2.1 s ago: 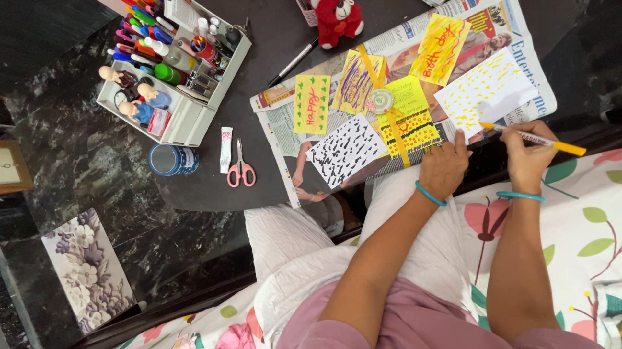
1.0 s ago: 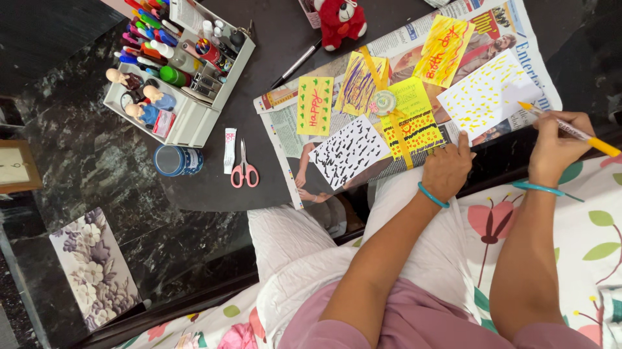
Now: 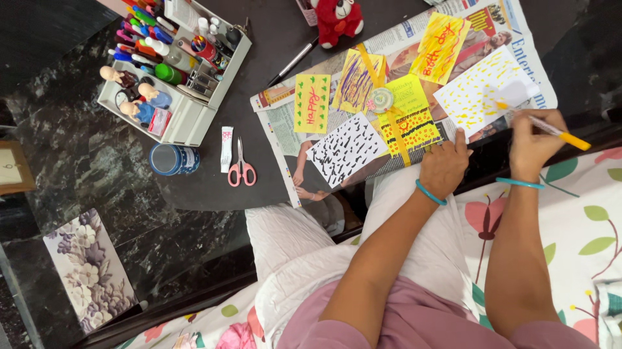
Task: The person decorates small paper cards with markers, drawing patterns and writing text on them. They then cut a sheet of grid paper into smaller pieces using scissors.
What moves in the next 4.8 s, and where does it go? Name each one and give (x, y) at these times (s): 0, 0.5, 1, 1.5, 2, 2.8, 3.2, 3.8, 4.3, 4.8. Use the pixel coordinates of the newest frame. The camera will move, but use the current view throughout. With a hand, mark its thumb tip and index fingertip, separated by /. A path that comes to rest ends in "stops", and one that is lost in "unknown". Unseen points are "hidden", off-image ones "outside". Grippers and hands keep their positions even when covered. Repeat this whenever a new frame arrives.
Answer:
yellow marker pen: (543, 126) (551, 138) (518, 149) (513, 140) (541, 114) (529, 101) (523, 93) (533, 89) (546, 83) (564, 108)
left hand: (470, 151)/(460, 129) (470, 150)/(460, 127) (471, 154)/(464, 134) (471, 154)/(463, 133) (473, 155)/(463, 134) (472, 155)/(463, 134) (473, 154)/(463, 134) (473, 154)/(462, 133) (472, 153)/(462, 134) (480, 140)/(472, 125)
right hand: (519, 113)/(522, 118) (524, 125)/(527, 126) (497, 136)/(501, 138) (486, 130)/(490, 130) (515, 107)/(519, 108) (506, 96)/(508, 98) (500, 88)/(503, 90) (514, 87)/(515, 88) (520, 78)/(521, 79) (540, 98)/(547, 97)

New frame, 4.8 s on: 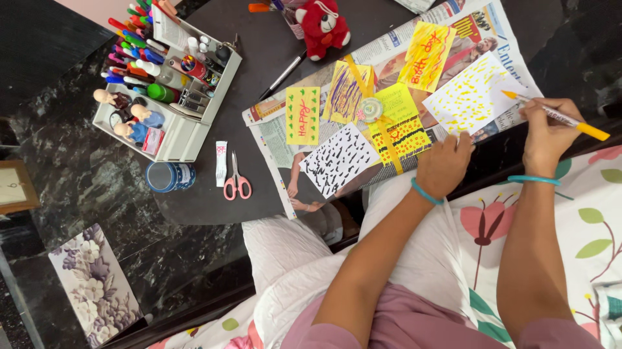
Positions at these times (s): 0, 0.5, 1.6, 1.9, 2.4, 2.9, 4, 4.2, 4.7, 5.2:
yellow marker pen: (556, 114) (539, 109) (550, 112) (561, 116) (555, 98) (562, 114) (560, 105) (563, 101) (549, 97) (542, 116)
left hand: (474, 148)/(466, 134) (477, 127)/(466, 85) (479, 127)/(473, 81) (478, 127)/(473, 80) (477, 123)/(474, 79) (479, 121)/(476, 81) (482, 123)/(478, 80) (483, 126)/(479, 81) (483, 125)/(462, 78) (481, 127)/(450, 92)
right hand: (531, 105)/(538, 104) (515, 104)/(518, 105) (529, 104)/(532, 104) (533, 106)/(534, 108) (536, 99)/(535, 95) (547, 112)/(547, 113) (533, 101)/(536, 99) (537, 98)/(537, 96) (520, 90)/(523, 92) (517, 106)/(521, 109)

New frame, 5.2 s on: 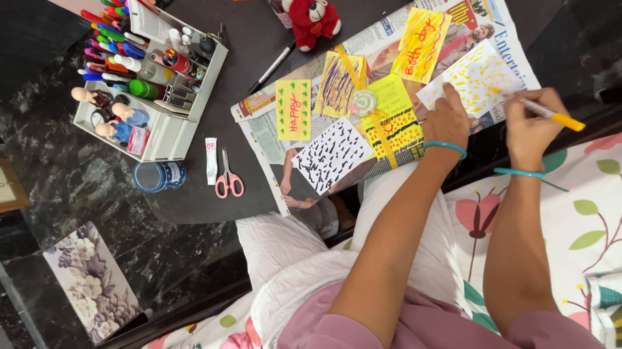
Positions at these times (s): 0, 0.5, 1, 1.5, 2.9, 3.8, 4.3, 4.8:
yellow marker pen: (537, 109) (521, 111) (522, 77) (485, 99) (483, 117) (505, 142) (528, 138) (552, 114)
left hand: (475, 121)/(443, 85) (455, 143)/(458, 129) (453, 153)/(441, 126) (454, 154)/(440, 129) stops
right hand: (512, 99)/(516, 102) (500, 103)/(506, 104) (497, 75)/(501, 76) (459, 99)/(462, 98) (461, 113)/(465, 113) (486, 134)/(490, 137) (500, 124)/(504, 127) (536, 104)/(540, 103)

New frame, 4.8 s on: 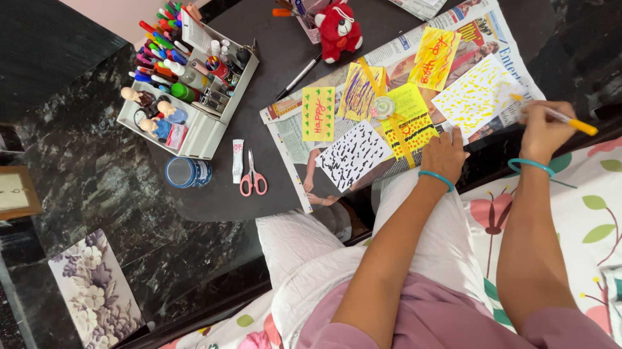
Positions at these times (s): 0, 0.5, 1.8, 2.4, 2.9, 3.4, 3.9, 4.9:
yellow marker pen: (555, 114) (560, 132) (482, 137) (428, 80) (429, 62) (441, 46) (434, 41) (422, 36)
left hand: (467, 156)/(456, 128) (469, 158)/(460, 127) (378, 193)/(372, 196) (375, 189)/(366, 177) (372, 165)/(355, 143) (376, 149)/(357, 138) (377, 148)/(364, 144) (376, 147)/(369, 146)
right hand: (540, 106)/(543, 105) (541, 116)/(547, 116) (468, 131)/(473, 128) (415, 80)/(418, 77) (408, 66)/(410, 64) (419, 48)/(422, 48) (414, 43)/(417, 42) (411, 36)/(413, 36)

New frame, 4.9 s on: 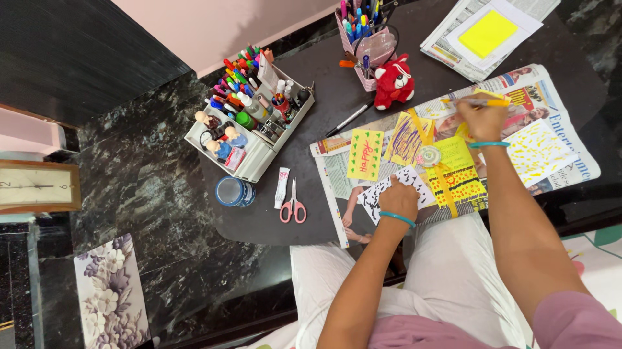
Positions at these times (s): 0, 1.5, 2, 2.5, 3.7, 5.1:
yellow marker pen: (476, 102) (503, 109) (497, 96) (564, 95) (520, 165) (548, 223)
left hand: (418, 196)/(411, 194) (419, 198)/(407, 196) (419, 197)/(408, 196) (418, 198)/(405, 196) (421, 240)/(406, 220) (398, 251)/(383, 234)
right hand: (465, 100)/(467, 100) (483, 108)/(483, 108) (489, 93)/(489, 94) (540, 90)/(544, 91) (495, 162)/(496, 162) (523, 210)/(525, 213)

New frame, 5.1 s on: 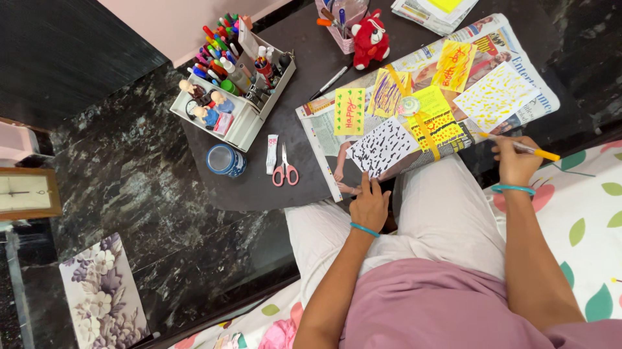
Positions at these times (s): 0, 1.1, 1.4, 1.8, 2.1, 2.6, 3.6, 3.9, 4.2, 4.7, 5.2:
yellow marker pen: (520, 146) (433, 174) (419, 182) (377, 192) (362, 176) (354, 153) (331, 120) (329, 107) (342, 100) (384, 71) (387, 87)
left hand: (388, 193)/(373, 180) (388, 194)/(373, 181) (368, 188)/(354, 178) (339, 191)/(329, 188) (336, 190)/(327, 186) (330, 177)/(321, 175) (320, 139)/(311, 138) (317, 132)/(300, 116) (316, 131)/(303, 112) (320, 132)/(311, 118) (344, 146)/(341, 138)
right hand: (497, 138)/(499, 141) (416, 172)/(421, 169) (402, 179)/(405, 176) (365, 195)/(367, 191) (349, 179)/(351, 176) (342, 155)/(343, 150) (322, 126)/(325, 121) (320, 111)/(323, 106) (329, 102)/(330, 98) (370, 67)/(373, 67) (376, 91)/(379, 88)

